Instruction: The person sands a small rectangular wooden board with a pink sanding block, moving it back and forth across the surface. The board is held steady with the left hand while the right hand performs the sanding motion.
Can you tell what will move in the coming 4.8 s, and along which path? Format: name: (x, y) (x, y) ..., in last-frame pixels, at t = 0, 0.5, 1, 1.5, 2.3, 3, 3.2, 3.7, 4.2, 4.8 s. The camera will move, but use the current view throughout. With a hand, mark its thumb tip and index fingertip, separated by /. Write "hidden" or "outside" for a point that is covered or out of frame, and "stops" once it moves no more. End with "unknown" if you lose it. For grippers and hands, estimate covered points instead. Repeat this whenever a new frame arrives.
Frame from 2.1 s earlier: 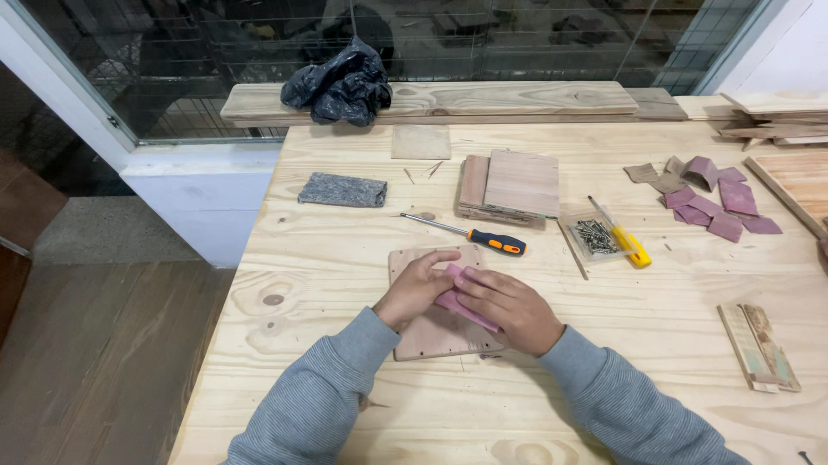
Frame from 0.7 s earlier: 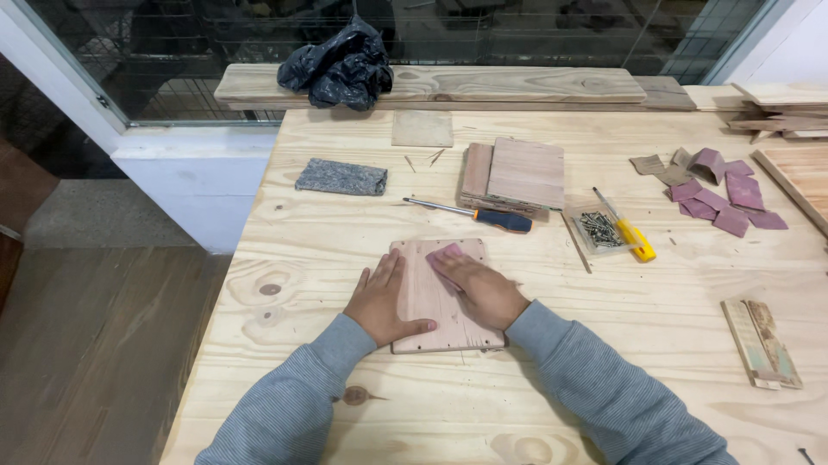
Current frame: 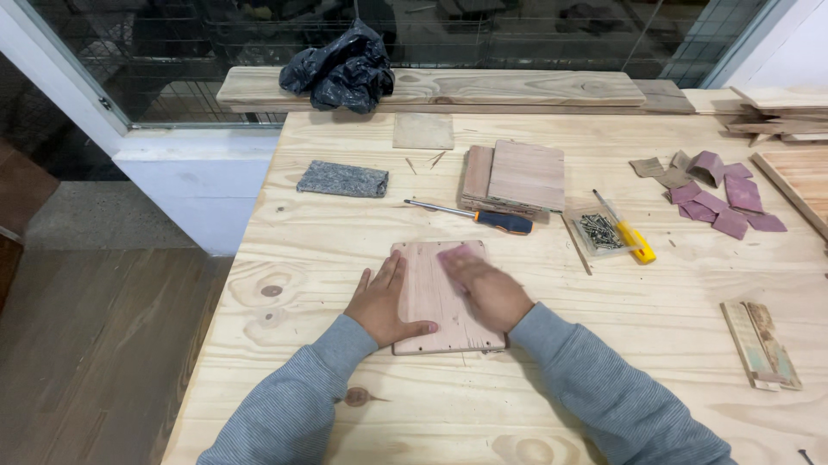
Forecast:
folded pink sandpaper: (458, 261) (458, 284) (453, 311) (464, 318) (499, 284) (457, 317) (456, 309) (455, 281) (457, 249) (424, 244)
left hand: (438, 323)/(404, 262) (439, 313)/(413, 262) (424, 289)/(414, 249) (427, 288)/(409, 247) (436, 292)/(403, 251) (438, 284)/(397, 250) (427, 285)/(396, 249) (398, 275)/(393, 253) (429, 319)/(391, 258) (430, 319)/(382, 249)
right hand: (464, 286)/(436, 262) (464, 309)/(440, 284) (454, 345)/(438, 313) (456, 351)/(446, 318) (487, 310)/(480, 281) (455, 349)/(438, 327) (462, 341)/(439, 318) (447, 317)/(436, 302) (452, 278)/(441, 249) (421, 267)/(407, 245)

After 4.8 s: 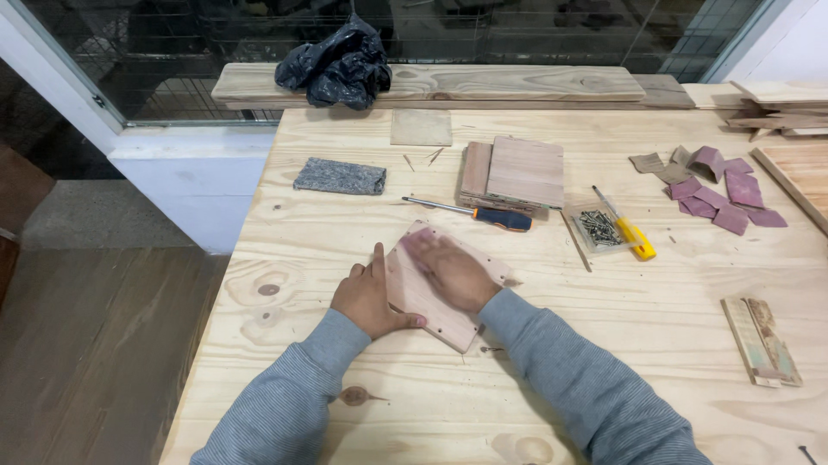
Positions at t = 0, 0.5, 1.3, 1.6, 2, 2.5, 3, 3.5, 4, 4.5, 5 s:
folded pink sandpaper: (420, 243) (411, 234) (447, 238) (468, 242) (450, 249) (470, 243) (481, 232) (458, 248) (455, 252) (457, 266) (463, 289)
left hand: (427, 318)/(378, 249) (426, 318)/(377, 248) (435, 316)/(400, 266) (442, 310)/(401, 274) (426, 296)/(401, 281) (428, 220)/(425, 221) (418, 212)/(421, 207) (164, 292)/(108, 284) (399, 268)/(390, 243) (416, 282)/(403, 251) (416, 282)/(406, 252)
right hand: (418, 266)/(404, 244) (414, 254)/(391, 232) (443, 261)/(430, 235) (463, 266)/(449, 239) (448, 276)/(429, 251) (464, 267)/(451, 242) (476, 252)/(462, 230) (458, 267)/(438, 249) (457, 276)/(436, 253) (464, 294)/(440, 271) (470, 320)/(448, 297)

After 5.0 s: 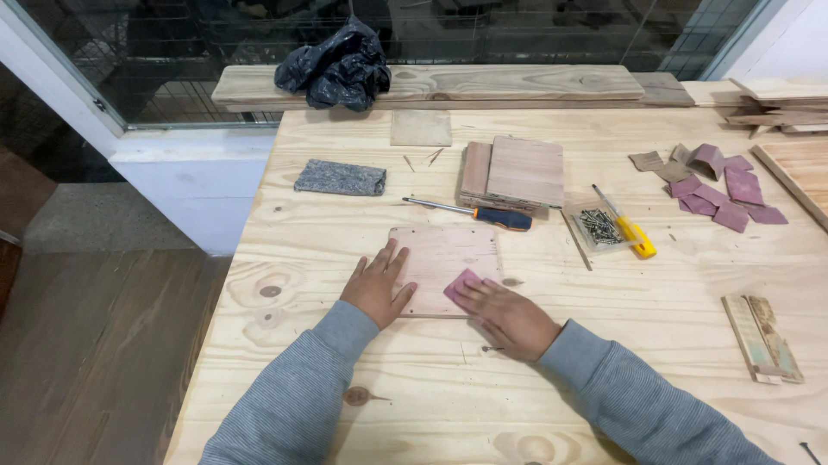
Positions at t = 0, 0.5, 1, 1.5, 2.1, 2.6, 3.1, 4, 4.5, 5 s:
folded pink sandpaper: (463, 288) (469, 294) (471, 296) (473, 301) (513, 285) (477, 296) (447, 296) (441, 248) (436, 235) (480, 242)
left hand: (416, 282)/(406, 252) (410, 308)/(402, 252) (405, 318)/(402, 257) (413, 319)/(404, 260) stops
right hand: (470, 318)/(448, 296) (474, 327)/(454, 303) (471, 332)/(452, 307) (476, 341)/(456, 312) (507, 311)/(494, 280) (480, 333)/(460, 304) (447, 329)/(430, 306) (447, 273)/(423, 253) (437, 260)/(420, 234) (477, 265)/(466, 241)

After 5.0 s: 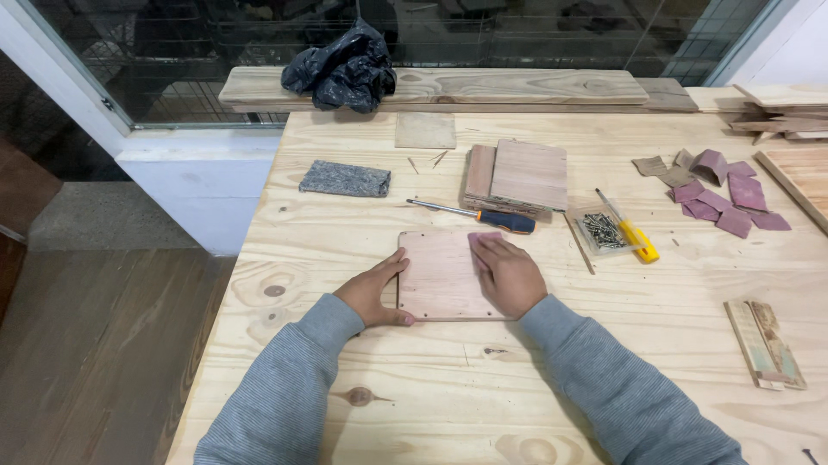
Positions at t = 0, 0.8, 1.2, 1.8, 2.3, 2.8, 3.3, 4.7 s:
folded pink sandpaper: (485, 244) (488, 245) (483, 254) (495, 261) (496, 292) (501, 311) (513, 310) (520, 313)
right hand: (482, 268)/(470, 243) (488, 258)/(479, 230) (482, 267)/(463, 242) (496, 280)/(474, 250) (497, 312)/(471, 286) (495, 343)/(476, 305) (509, 328)/(490, 303) (514, 333)/(504, 299)

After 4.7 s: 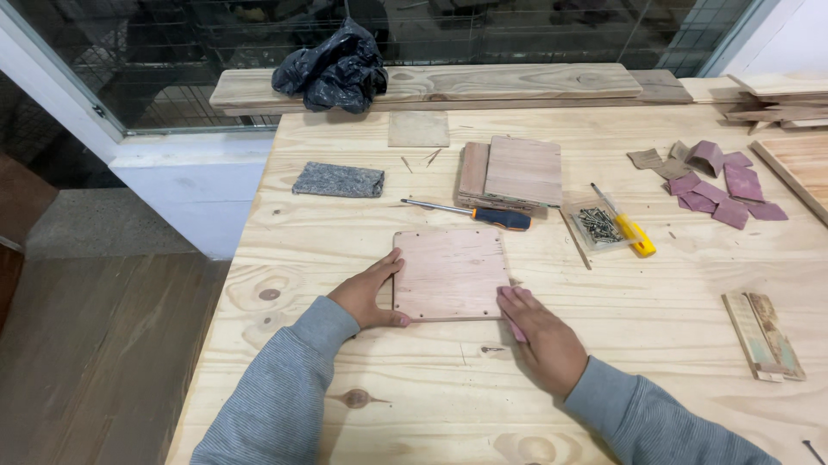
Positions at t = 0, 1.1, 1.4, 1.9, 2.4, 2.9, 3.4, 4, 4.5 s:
folded pink sandpaper: (515, 311) (450, 294) (428, 305) (436, 286) (449, 258) (435, 254) (470, 264) (498, 284) (506, 290)
right hand: (509, 331)/(499, 297) (442, 326)/(425, 293) (432, 334)/(405, 311) (432, 318)/(414, 289) (438, 286)/(429, 252) (437, 276)/(414, 253) (470, 287)/(448, 260) (493, 304)/(473, 279) (499, 309)/(483, 285)

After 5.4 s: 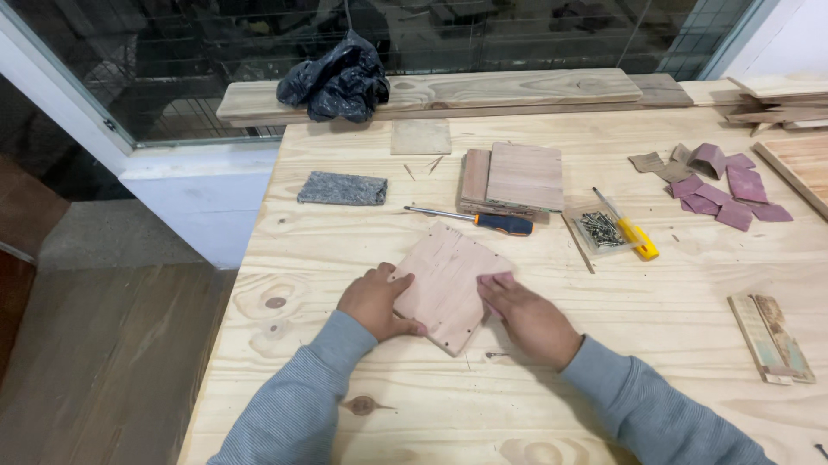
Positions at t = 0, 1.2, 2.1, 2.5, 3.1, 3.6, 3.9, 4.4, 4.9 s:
folded pink sandpaper: (494, 289) (475, 309) (493, 299) (468, 322) (472, 307) (494, 279) (496, 280) (456, 329) (461, 321)
left hand: (427, 329)/(411, 278) (427, 320)/(419, 274) (423, 324)/(419, 275) (423, 322)/(418, 271) (424, 324)/(419, 274) (423, 312)/(418, 276) (423, 312)/(418, 277) (421, 309)/(417, 273) (417, 316)/(417, 274)
right hand: (501, 313)/(476, 287) (470, 339)/(456, 324) (487, 320)/(476, 293) (464, 357)/(450, 327) (469, 337)/(454, 308) (483, 296)/(477, 273) (486, 300)/(479, 275) (452, 361)/(437, 344) (456, 354)/(441, 330)

